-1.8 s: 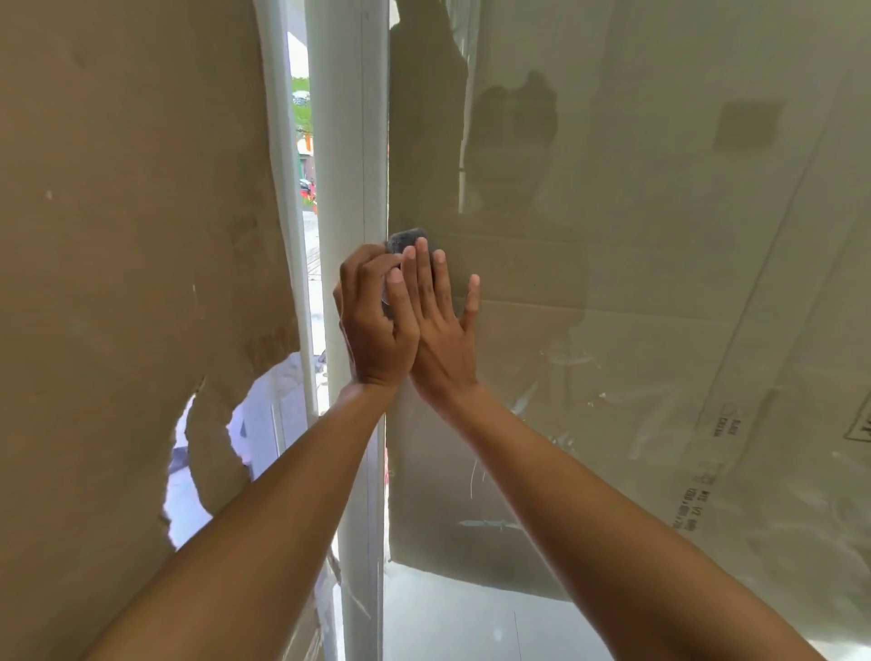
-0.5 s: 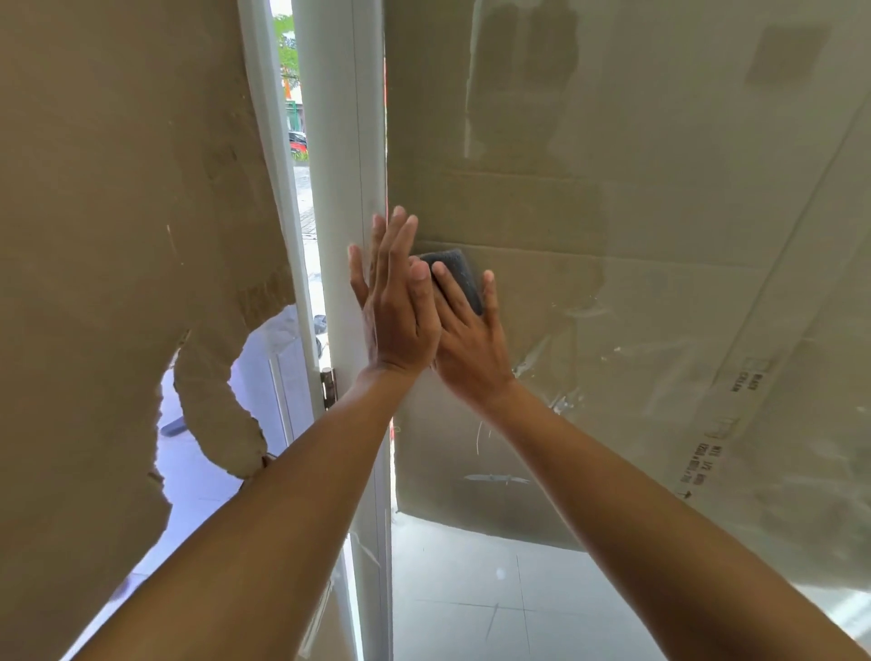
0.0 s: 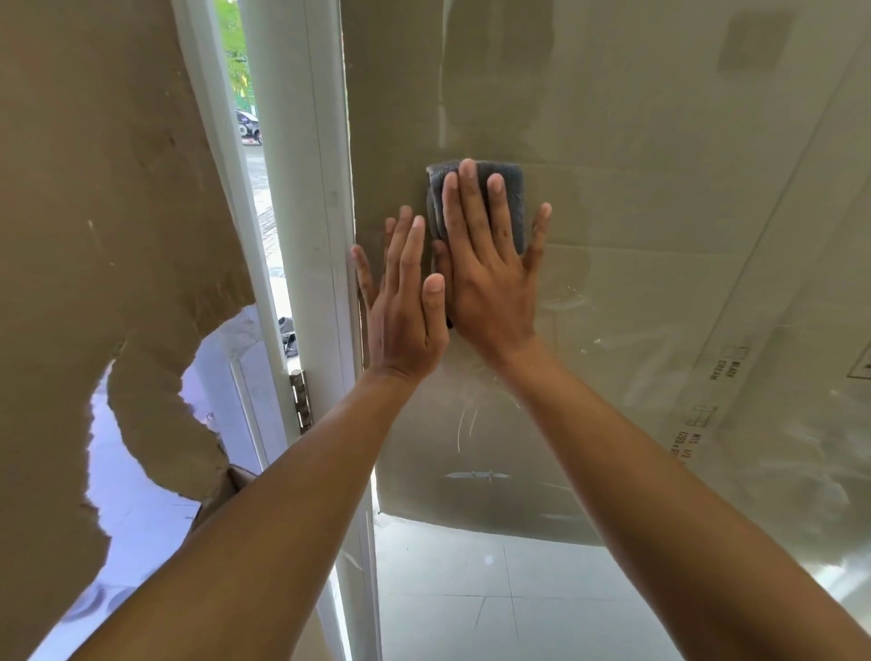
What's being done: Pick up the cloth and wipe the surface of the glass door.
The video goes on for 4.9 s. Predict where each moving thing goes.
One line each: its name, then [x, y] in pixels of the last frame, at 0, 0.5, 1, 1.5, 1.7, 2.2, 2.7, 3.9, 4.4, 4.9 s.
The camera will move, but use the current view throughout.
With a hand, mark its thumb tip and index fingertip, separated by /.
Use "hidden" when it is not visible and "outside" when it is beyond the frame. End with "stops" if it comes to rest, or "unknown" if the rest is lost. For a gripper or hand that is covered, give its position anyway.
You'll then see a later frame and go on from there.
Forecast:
folded grey cloth: [475, 218] [496, 327] [531, 195] [549, 300] [550, 345] [577, 216] [589, 315] [634, 350] [676, 236] [663, 339]
left hand: [430, 264]/[413, 219] [437, 268]/[424, 222] [464, 268]/[445, 222] [493, 280]/[482, 236] [498, 285]/[493, 240] [519, 283]/[500, 238] [544, 292]/[528, 242] [604, 302]/[591, 254] [605, 279]/[597, 241] [629, 288]/[622, 247]
right hand: [447, 237]/[465, 179] [472, 337]/[482, 295] [502, 210]/[524, 154] [519, 311]/[543, 267] [521, 359]/[538, 317] [547, 225]/[576, 170] [557, 325]/[585, 283] [600, 360]/[628, 319] [640, 241]/[671, 185] [626, 349]/[656, 307]

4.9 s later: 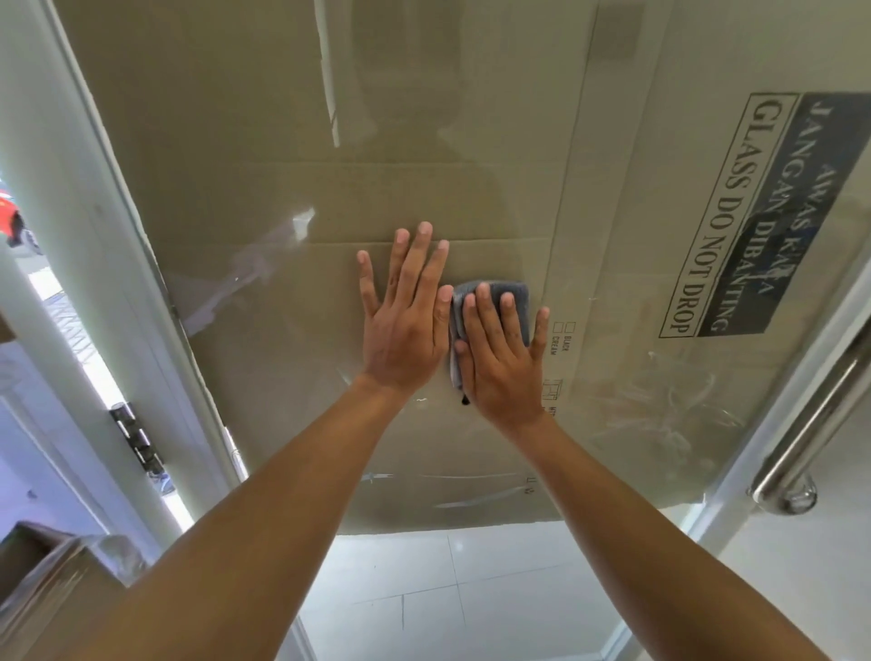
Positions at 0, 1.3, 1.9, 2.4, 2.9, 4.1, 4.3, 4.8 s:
folded grey cloth: [490, 323] [559, 331] [595, 212] [592, 342] [625, 196] [653, 209] [667, 249] [649, 368]
left hand: [441, 278]/[435, 238] [501, 283]/[491, 241] [519, 278]/[513, 234] [531, 291]/[531, 247] [548, 266]/[552, 225] [572, 292]/[578, 249] [572, 293]/[588, 251] [589, 299]/[600, 257]
right hand: [464, 336]/[476, 293] [531, 340]/[553, 299] [568, 221]/[593, 170] [561, 351]/[585, 311] [600, 203]/[629, 153] [634, 217]/[658, 171] [646, 256]/[679, 212] [622, 371]/[655, 337]

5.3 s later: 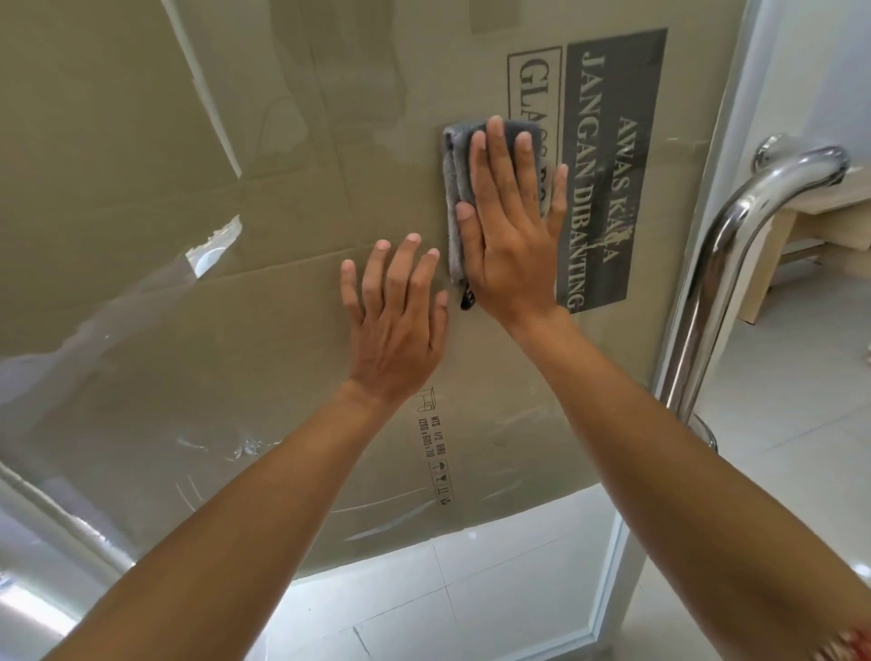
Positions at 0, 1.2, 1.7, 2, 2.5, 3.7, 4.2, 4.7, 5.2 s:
folded grey cloth: [493, 188] [573, 200] [579, 250] [593, 110] [612, 232] [653, 223] [635, 309] [636, 299] [593, 333]
left hand: [433, 289]/[424, 247] [504, 262]/[506, 208] [506, 255]/[512, 208] [509, 242]/[511, 194] [520, 248]/[536, 192] [532, 284]/[533, 228] [520, 318]/[522, 268] [489, 342]/[493, 295] [481, 342]/[491, 297]
right hand: [473, 197]/[487, 139] [554, 207]/[584, 156] [545, 259]/[590, 211] [562, 122]/[604, 56] [594, 237]/[640, 191] [647, 227]/[700, 196] [636, 305]/[682, 282] [638, 301]/[683, 278] [592, 330]/[638, 313]

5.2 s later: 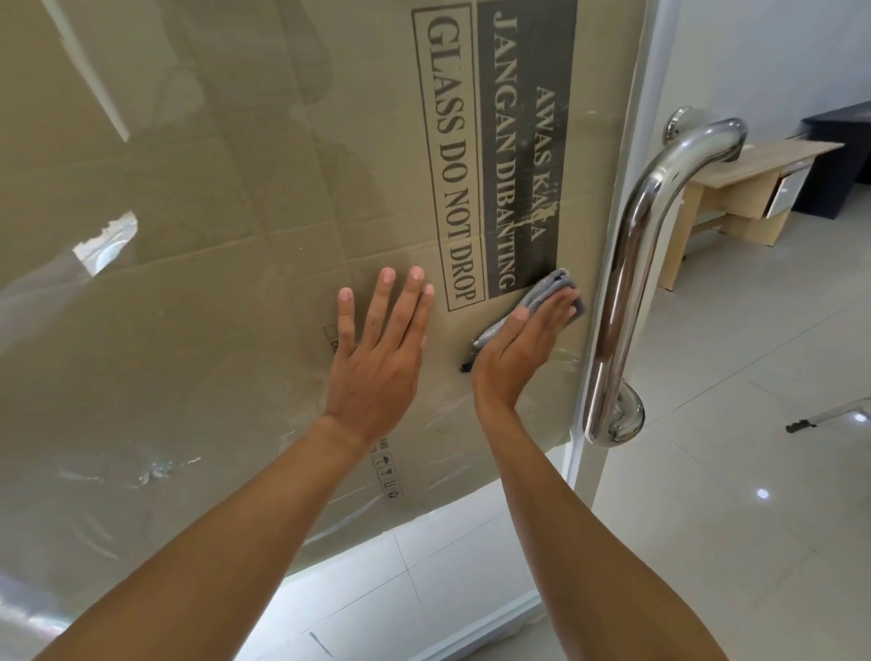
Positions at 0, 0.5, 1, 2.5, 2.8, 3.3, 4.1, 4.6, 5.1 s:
folded grey cloth: [528, 313] [494, 366] [495, 309] [451, 99] [557, 142] [568, 258] [482, 347] [416, 391] [382, 353]
left hand: [416, 331]/[421, 283] [422, 336]/[423, 288] [420, 335]/[422, 288] [415, 277]/[412, 227] [418, 284]/[413, 231] [398, 347]/[388, 297] [370, 395]/[357, 354] [340, 425]/[322, 383] [324, 435]/[298, 393]
right hand: [526, 311]/[570, 292] [490, 365]/[527, 342] [481, 319]/[513, 283] [434, 127]/[440, 63] [541, 158]/[578, 107] [567, 266]/[609, 239] [473, 353]/[504, 326] [397, 409]/[404, 371] [358, 377]/[372, 333]

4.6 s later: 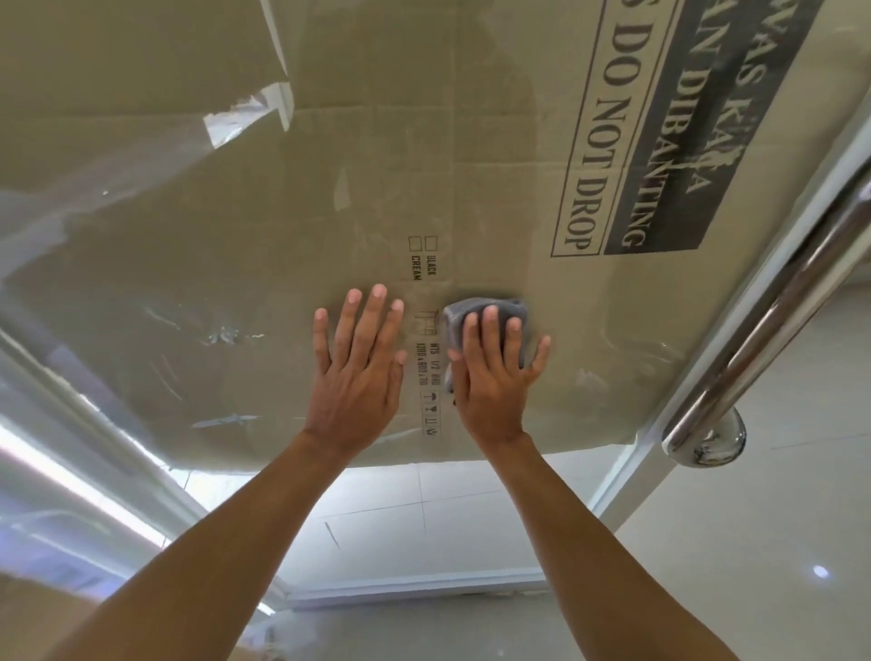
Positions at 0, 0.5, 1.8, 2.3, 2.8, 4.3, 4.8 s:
folded grey cloth: [483, 334] [459, 281] [393, 260] [388, 323] [366, 302] [215, 254] [236, 219]
left hand: [397, 345]/[389, 297] [379, 350]/[364, 300] [414, 257]/[384, 234] [422, 336]/[398, 298] [397, 316]/[350, 277] [241, 240]/[180, 212] [264, 221]/[212, 175]
right hand: [458, 347]/[478, 308] [427, 301]/[456, 255] [478, 290]/[477, 241] [448, 322]/[450, 276] [430, 312]/[440, 265] [354, 295]/[349, 241] [318, 293]/[313, 240]

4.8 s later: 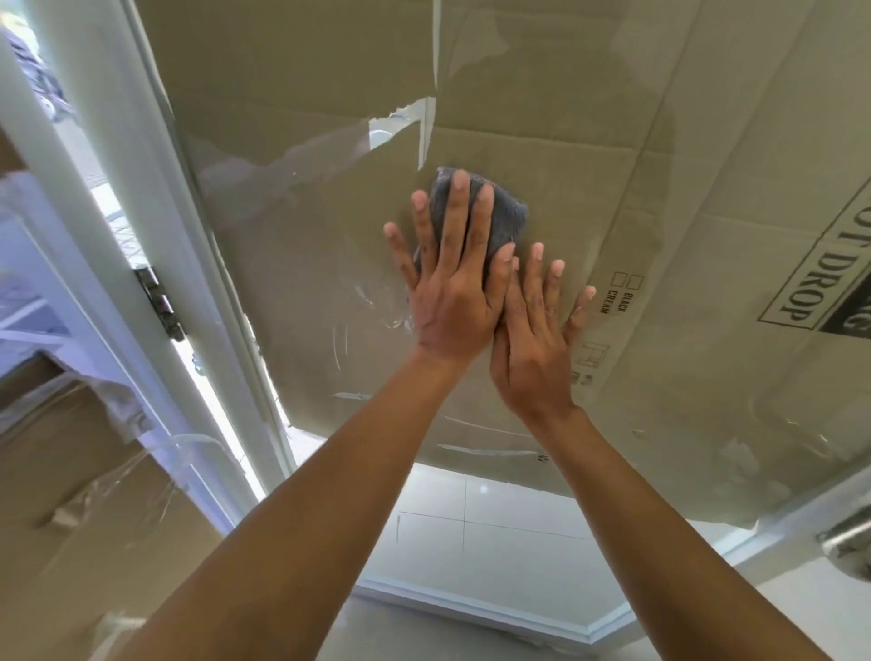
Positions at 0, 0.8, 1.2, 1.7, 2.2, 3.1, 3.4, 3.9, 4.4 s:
folded grey cloth: [472, 225] [422, 280] [364, 288] [378, 259] [314, 294] [289, 305] [298, 343] [274, 330] [278, 379]
left hand: [496, 231]/[465, 184] [454, 298]/[435, 251] [383, 281]/[341, 252] [410, 274]/[377, 222] [319, 277]/[283, 263] [308, 298]/[268, 280] [325, 342]/[292, 317] [288, 330]/[255, 306] [284, 379]/[260, 351]
right hand: [514, 304]/[527, 256] [476, 305]/[503, 255] [465, 305]/[487, 258] [437, 307]/[453, 262] [426, 310]/[432, 266] [400, 338]/[395, 296] [401, 362]/[397, 322] [381, 364]/[383, 321] [341, 406]/[328, 369]

